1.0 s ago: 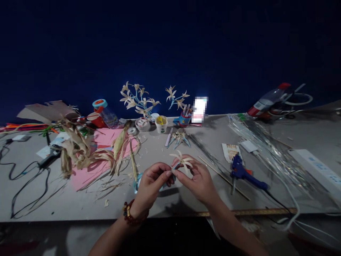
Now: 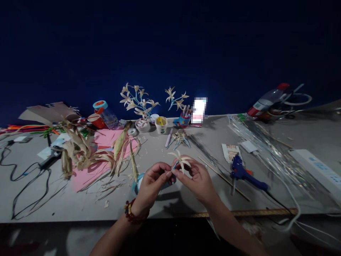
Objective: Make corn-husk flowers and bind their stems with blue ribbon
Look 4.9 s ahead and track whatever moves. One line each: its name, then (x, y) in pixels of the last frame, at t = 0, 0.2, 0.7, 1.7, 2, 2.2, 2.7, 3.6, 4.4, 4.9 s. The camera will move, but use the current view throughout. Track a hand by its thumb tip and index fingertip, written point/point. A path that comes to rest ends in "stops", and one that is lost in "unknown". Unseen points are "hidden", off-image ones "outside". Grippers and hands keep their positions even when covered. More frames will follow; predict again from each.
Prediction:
corn-husk flower with blue-wrapped stem: (179, 161) (179, 161) (183, 172) (175, 166) (175, 167) (175, 166) (174, 157) stops
left hand: (170, 172)/(170, 172) (170, 172)/(171, 172) (169, 176)/(171, 175) (172, 179)/(172, 178) (172, 178)/(172, 178) (172, 174)/(173, 174) (173, 175)/(173, 164) (173, 169)/(171, 171) (175, 170)/(174, 175) (174, 169)/(174, 174)
right hand: (174, 170)/(175, 170) (175, 170)/(175, 170) (175, 174)/(174, 175) (178, 177)/(177, 178) (177, 177)/(178, 178) (177, 174)/(178, 176) (177, 167)/(177, 169) (176, 170)/(176, 168) (248, 178)/(244, 166) (248, 177)/(244, 167)

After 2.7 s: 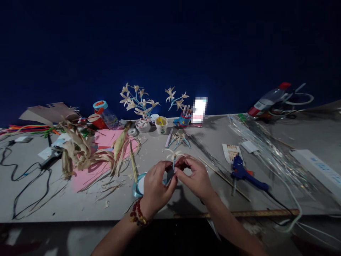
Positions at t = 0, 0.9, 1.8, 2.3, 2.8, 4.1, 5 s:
blue hot glue gun: (242, 172) (242, 172) (243, 169) (245, 168) (283, 162) (209, 188) (208, 188)
left hand: (173, 175)/(173, 164) (173, 169)/(171, 171) (174, 171)/(174, 176) stops
right hand: (177, 167)/(177, 169) (176, 170)/(176, 168) (248, 179)/(245, 166) (248, 177)/(245, 167) (278, 165)/(268, 163) (205, 196)/(205, 192) (204, 194)/(204, 189)

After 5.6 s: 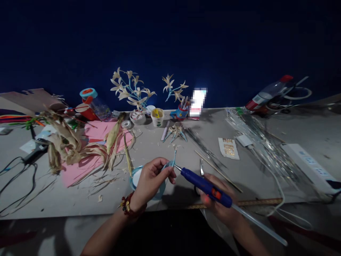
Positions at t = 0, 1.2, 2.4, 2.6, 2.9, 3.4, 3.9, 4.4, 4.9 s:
corn-husk flower with blue-wrapped stem: (175, 151) (174, 152) (183, 156) stops
blue hot glue gun: (208, 188) (243, 164) (241, 168) stops
left hand: (173, 166)/(171, 170) (171, 167)/(169, 171) (180, 173)/(177, 177) (180, 174)/(178, 178) (180, 174)/(178, 178) (180, 173)/(179, 178) (178, 172)/(178, 176) (176, 171)/(176, 174) (176, 172)/(174, 174)
right hand: (201, 193)/(200, 188) (247, 172)/(242, 163) (182, 172)/(182, 173) (182, 172)/(183, 173) (185, 171)/(183, 173) (183, 171)/(183, 173) (181, 170)/(183, 171) (181, 173)/(185, 156) (193, 157)/(194, 167)

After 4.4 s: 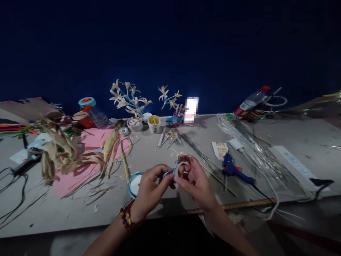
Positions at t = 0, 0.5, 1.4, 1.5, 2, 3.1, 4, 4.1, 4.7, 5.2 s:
corn-husk flower with blue-wrapped stem: (177, 159) (177, 160) (179, 161) (179, 161) (180, 159) (153, 154) (19, 143) (41, 145) (97, 157) (61, 165)
spool of light blue ribbon: (136, 185) (136, 185) (136, 185) (136, 185) (136, 185) (136, 185) (166, 159) (169, 147) (182, 144) (179, 159)
left hand: (172, 175)/(172, 177) (173, 175)/(171, 177) (171, 171)/(173, 175) (170, 171)/(173, 176) (170, 176)/(173, 174) (154, 162)/(154, 161) (53, 149)/(40, 151) (75, 150)/(66, 151) (117, 166)/(113, 166) (91, 172)/(85, 172)
right hand: (177, 176)/(181, 159) (188, 160)/(189, 170) (176, 167)/(179, 170) (176, 167)/(179, 171) (175, 166)/(178, 169) (164, 182)/(165, 180) (170, 184)/(170, 186) (170, 205)/(171, 201) (183, 148)/(187, 134) (177, 169)/(174, 150)

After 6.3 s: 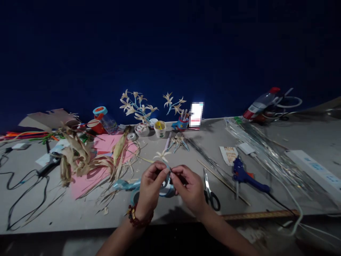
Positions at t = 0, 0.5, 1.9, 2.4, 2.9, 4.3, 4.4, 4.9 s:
corn-husk flower with blue-wrapped stem: (162, 158) (163, 158) (158, 159) (158, 159) (161, 157) (164, 156) (167, 156) (174, 157)
left hand: (167, 169)/(165, 170) (170, 170)/(170, 173) (167, 167)/(167, 170) (167, 168)/(166, 172) (169, 171)/(168, 171) (168, 169)/(166, 172) (170, 170)/(166, 173) (176, 174)/(170, 175)
right hand: (171, 174)/(171, 176) (176, 173)/(175, 175) (173, 172)/(173, 175) (173, 173)/(173, 176) (174, 170)/(173, 174) (176, 171)/(170, 166) (176, 168)/(171, 165) (173, 171)/(176, 169)

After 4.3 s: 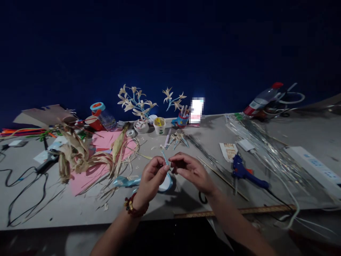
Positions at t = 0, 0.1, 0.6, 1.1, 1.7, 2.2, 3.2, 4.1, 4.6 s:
corn-husk flower with blue-wrapped stem: (163, 152) (167, 153) (174, 154) (173, 151) (171, 150) (171, 150) (170, 151) (166, 149) (156, 150)
left hand: (168, 166)/(165, 169) (169, 167)/(166, 169) (176, 171)/(169, 171) (171, 164)/(170, 167) (173, 162)/(168, 164) (172, 162)/(168, 164) (173, 163)/(167, 165) (168, 161)/(165, 165) (161, 164)/(158, 166)
right hand: (176, 168)/(170, 162) (176, 165)/(171, 162) (173, 167)/(176, 166) (170, 161)/(173, 160) (171, 160)/(173, 158) (169, 158)/(173, 157) (169, 158)/(173, 159) (162, 158)/(168, 158) (189, 144)/(188, 146)

